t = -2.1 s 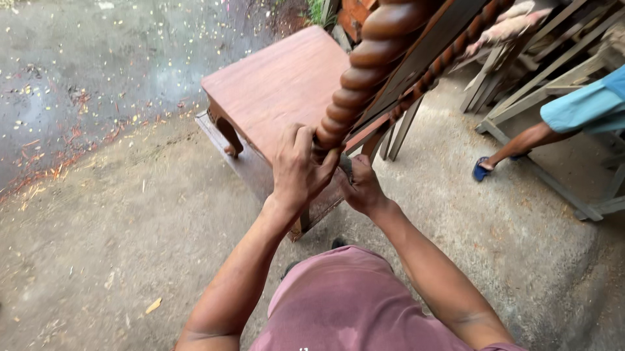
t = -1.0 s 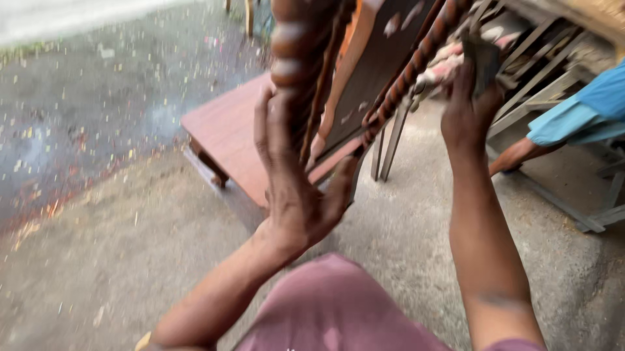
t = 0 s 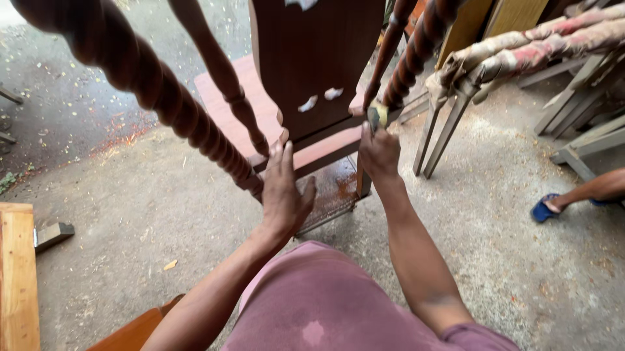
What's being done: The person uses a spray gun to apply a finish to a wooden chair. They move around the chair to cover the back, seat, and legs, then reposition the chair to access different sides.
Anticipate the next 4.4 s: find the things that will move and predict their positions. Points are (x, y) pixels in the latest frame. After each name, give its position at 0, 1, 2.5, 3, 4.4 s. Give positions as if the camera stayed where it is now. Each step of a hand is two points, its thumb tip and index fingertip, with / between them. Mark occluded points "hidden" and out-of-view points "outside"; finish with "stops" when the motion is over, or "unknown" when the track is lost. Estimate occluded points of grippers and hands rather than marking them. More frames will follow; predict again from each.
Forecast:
gray sandpaper piece: (377, 116) outside outside outside hidden
left hand: (310, 174)/(287, 144) (380, 333)/(388, 321) outside outside outside
right hand: (367, 117)/(365, 135) outside outside outside outside

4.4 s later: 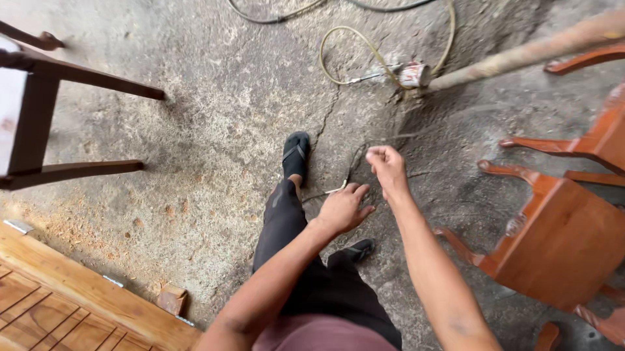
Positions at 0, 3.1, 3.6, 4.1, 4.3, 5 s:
metal spray gun with cup: (402, 74) hidden outside outside outside outside
yellow air hose: (342, 29) outside (271, 88) outside outside (304, 36)
left hand: (369, 211)/(364, 186) outside (337, 34)/(320, 8) (130, 5)/(142, 11) outside (240, 114)/(244, 122)
right hand: (373, 153)/(373, 152) outside outside outside outside outside

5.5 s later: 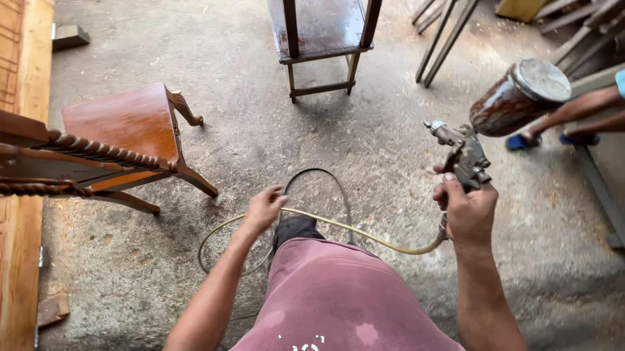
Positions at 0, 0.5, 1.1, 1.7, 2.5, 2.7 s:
metal spray gun with cup: (478, 137) (391, 91) outside outside outside outside
yellow air hose: (327, 221) (250, 180) (201, 138) (177, 132) (178, 110) (179, 103)
left hand: (286, 200)/(280, 189) (370, 176)/(377, 168) (343, 92)/(349, 87) (324, 73)/(330, 71) (319, 61)/(327, 53) (321, 58)/(332, 60)
right hand: (448, 174)/(442, 167) (377, 144)/(367, 132) (349, 42)/(340, 35) outside/(301, 13) outside outside

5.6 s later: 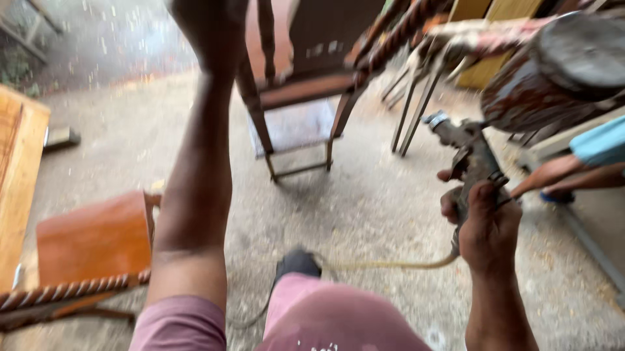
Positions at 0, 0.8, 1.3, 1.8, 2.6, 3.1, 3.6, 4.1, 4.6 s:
dark carved wooden chair: (308, 68) (274, 32) (292, 28) (332, 13) (335, 12) (343, 10) (349, 19) (331, 19) (318, 15)
metal spray gun with cup: (493, 132) outside outside outside outside outside outside outside outside
yellow air hose: (371, 264) (293, 279) (386, 244) (485, 195) (486, 187) (470, 206) (400, 218) (405, 250) (369, 228)

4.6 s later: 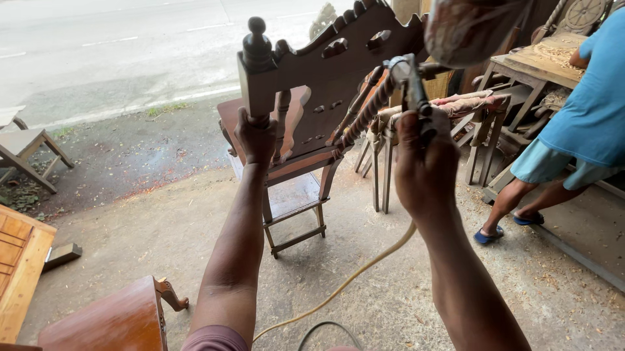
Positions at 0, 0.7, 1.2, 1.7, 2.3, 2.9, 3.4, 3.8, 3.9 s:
dark carved wooden chair: (303, 137) (314, 135) (335, 138) (271, 145) (204, 136) (211, 131) (207, 140) stops
metal spray gun with cup: (425, 68) (362, 18) (325, 15) (300, 32) (396, 27) (386, 2) (355, 23) (299, 58) (275, 74)
yellow air hose: (352, 278) (377, 259) (414, 231) (317, 241) (319, 213) (346, 189) (326, 184) (313, 190) (299, 221)
left hand: (268, 118)/(257, 118) (262, 116)/(248, 106) (252, 117)/(236, 107) (220, 103)/(209, 96) (206, 88)/(196, 81) (212, 94)/(201, 86) (228, 113)/(197, 104) (310, 262)/(306, 266) (279, 301)/(277, 299)
right hand: (407, 115)/(406, 129) (394, 44)/(383, 74) (363, 14)/(346, 50) (332, 53)/(327, 87) outside/(395, 19) outside outside (283, 20)/(289, 39) (263, 63)/(270, 78)

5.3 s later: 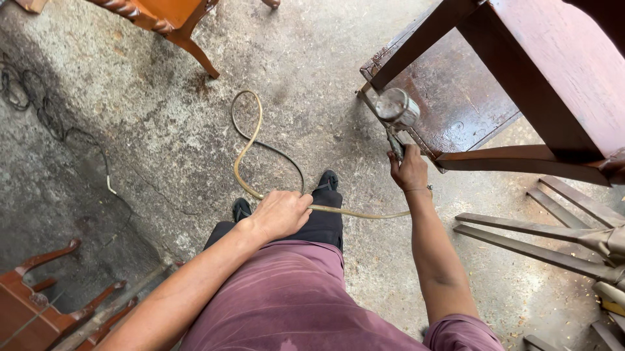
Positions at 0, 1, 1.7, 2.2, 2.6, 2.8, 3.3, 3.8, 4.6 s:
metal spray gun with cup: (394, 117) hidden hidden outside (432, 92) (457, 103) outside outside outside
yellow air hose: (269, 198) (402, 328) (398, 320) (356, 246) (348, 238) (357, 231) (416, 229) (439, 237) (481, 260)
left hand: (309, 210)/(302, 207) (287, 266)/(289, 255) (281, 264)/(287, 254) (300, 250)/(301, 235) (321, 247)/(318, 231) (331, 243)/(326, 226) (354, 212)/(351, 197) (365, 210)/(360, 199) (369, 214)/(364, 204)

